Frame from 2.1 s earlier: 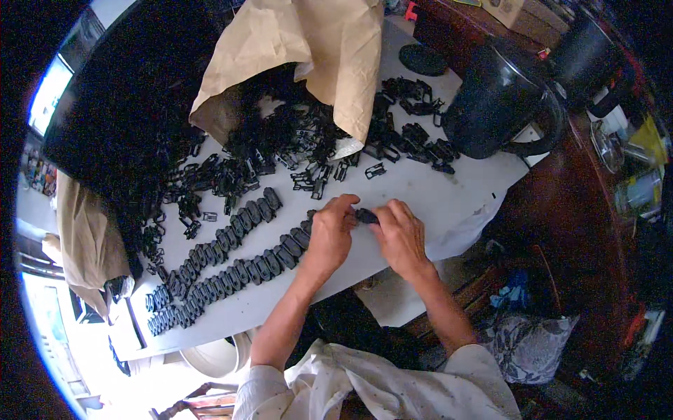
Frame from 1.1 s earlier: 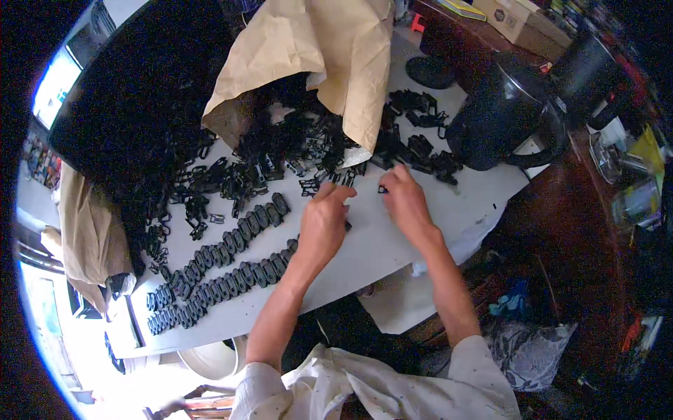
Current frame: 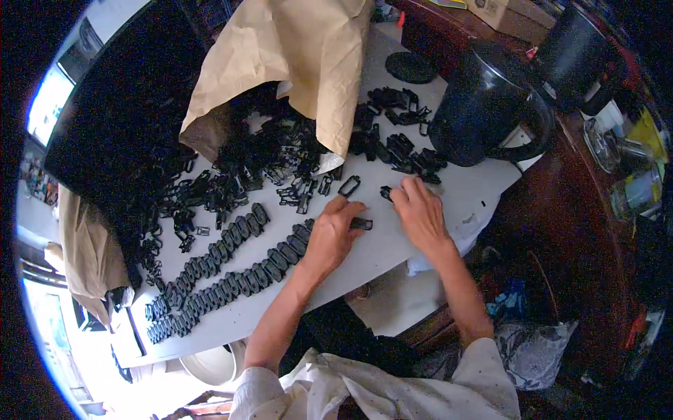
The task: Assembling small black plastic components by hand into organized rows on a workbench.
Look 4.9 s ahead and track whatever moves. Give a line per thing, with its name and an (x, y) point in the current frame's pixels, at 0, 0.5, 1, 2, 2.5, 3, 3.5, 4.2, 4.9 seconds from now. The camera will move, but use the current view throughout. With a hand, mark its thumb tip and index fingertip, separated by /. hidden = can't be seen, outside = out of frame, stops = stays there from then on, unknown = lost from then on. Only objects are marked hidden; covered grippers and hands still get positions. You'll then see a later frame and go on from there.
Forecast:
black plastic buckle insert: (361, 224) (359, 221) (358, 220) (336, 259) (301, 284) (301, 282) (300, 289) stops
black plastic buckle shell: (387, 193) (367, 209) (358, 220) (336, 259) (301, 284) (301, 282) (300, 289) stops
black plastic buckle frame: (349, 186) (349, 186) (349, 186) (349, 186) (349, 186) (358, 215) (353, 239) (361, 245) (363, 242)
black plastic buckle shell: hidden hidden hidden hidden hidden hidden hidden (373, 203) (396, 218)
left hand: (357, 234)/(360, 209) (352, 227)/(355, 213) (351, 221)/(354, 208) (295, 285)/(295, 252) (295, 306)/(287, 275) (307, 306)/(310, 287) (310, 297)/(300, 273) (348, 262)/(361, 242) (357, 254)/(360, 235)
right hand: (400, 203)/(401, 196) (378, 220)/(378, 210) (377, 225)/(367, 214) (347, 273)/(345, 256) (328, 265)/(322, 249) (365, 228)/(363, 218) (367, 247)/(362, 229) (382, 206)/(377, 193) (397, 229)/(402, 217)

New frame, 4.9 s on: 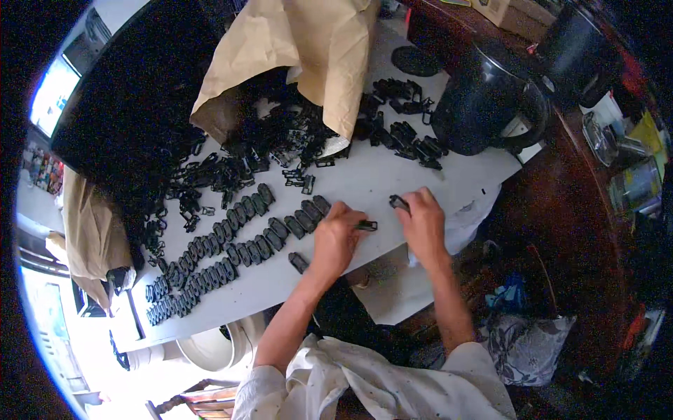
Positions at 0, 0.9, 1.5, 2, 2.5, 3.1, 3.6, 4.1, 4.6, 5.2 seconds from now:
black plastic buckle frame: (366, 225) (371, 222) (365, 223) (365, 223) (365, 223) (365, 223) (365, 223) (360, 220) (325, 245) (324, 256)
black plastic buckle shell: (399, 203) (371, 222) (365, 223) (365, 223) (365, 223) (365, 223) (365, 223) (360, 220) (325, 245) (324, 256)
black plastic buckle insert: hidden hidden hidden (354, 187) (371, 189) (369, 192) (372, 192) (366, 210) (331, 236) (333, 248)
black plastic buckle shell: hidden hidden hidden hidden hidden (403, 188) (375, 194) hidden hidden hidden
left hand: (360, 236)/(363, 217) (367, 231)/(365, 218) (327, 216)/(331, 205) (309, 195)/(322, 179) (355, 186)/(362, 176) (357, 198)/(359, 183) (361, 198)/(363, 185) (293, 185)/(301, 180) (284, 181)/(293, 172) (299, 182)/(303, 177)
right hand: (399, 214)/(404, 202) (383, 229)/(382, 218) (364, 204)/(354, 194) (369, 186)/(356, 183) (408, 143)/(410, 136) (411, 190)/(414, 179) (385, 202)/(380, 188) (371, 226)/(371, 206) (329, 258)/(338, 237) (388, 166)/(383, 146)

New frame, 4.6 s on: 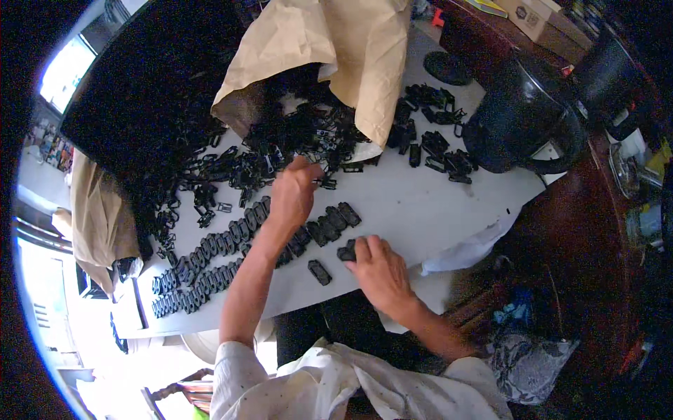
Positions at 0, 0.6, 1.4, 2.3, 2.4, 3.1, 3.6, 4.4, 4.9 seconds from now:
black plastic buckle insert: (327, 184) (332, 184) (398, 211) (402, 219) (402, 219) (415, 220) (403, 217) (369, 238) (361, 250)
black plastic buckle shell: hidden hidden (436, 192) (431, 219) (431, 219) (417, 220) (412, 209) hidden hidden
left hand: (307, 183)/(318, 175) (323, 186)/(328, 180) (390, 217)/(393, 202) (393, 227)/(398, 209) (392, 226)/(397, 208) (407, 230)/(410, 217) (379, 200)/(390, 189) (311, 182)/(317, 165) (331, 183)/(335, 164)
right hand: (349, 265)/(359, 245) (415, 175)/(411, 155) (444, 201)/(438, 185) (438, 230)/(442, 202) (438, 232)/(442, 204) (426, 226)/(422, 212) (413, 219)/(417, 205) (376, 248)/(379, 238) (422, 180)/(427, 169)

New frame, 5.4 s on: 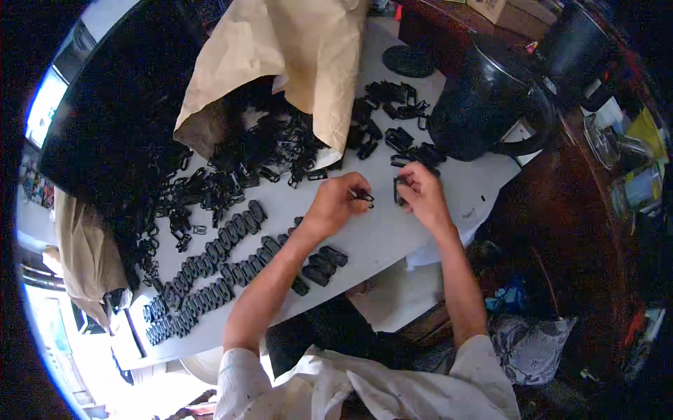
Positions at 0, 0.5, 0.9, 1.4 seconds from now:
black plastic buckle shell: (400, 190) (404, 192) (412, 203) (394, 199)
black plastic buckle insert: (363, 196) (377, 203) (364, 189) (381, 210)
left hand: (363, 206)/(366, 195) (383, 202)/(371, 197) (365, 203)/(349, 182) (370, 212)/(372, 197)
right hand: (398, 189)/(396, 177) (401, 199)/(397, 182) (415, 209)/(412, 187) (398, 208)/(398, 188)

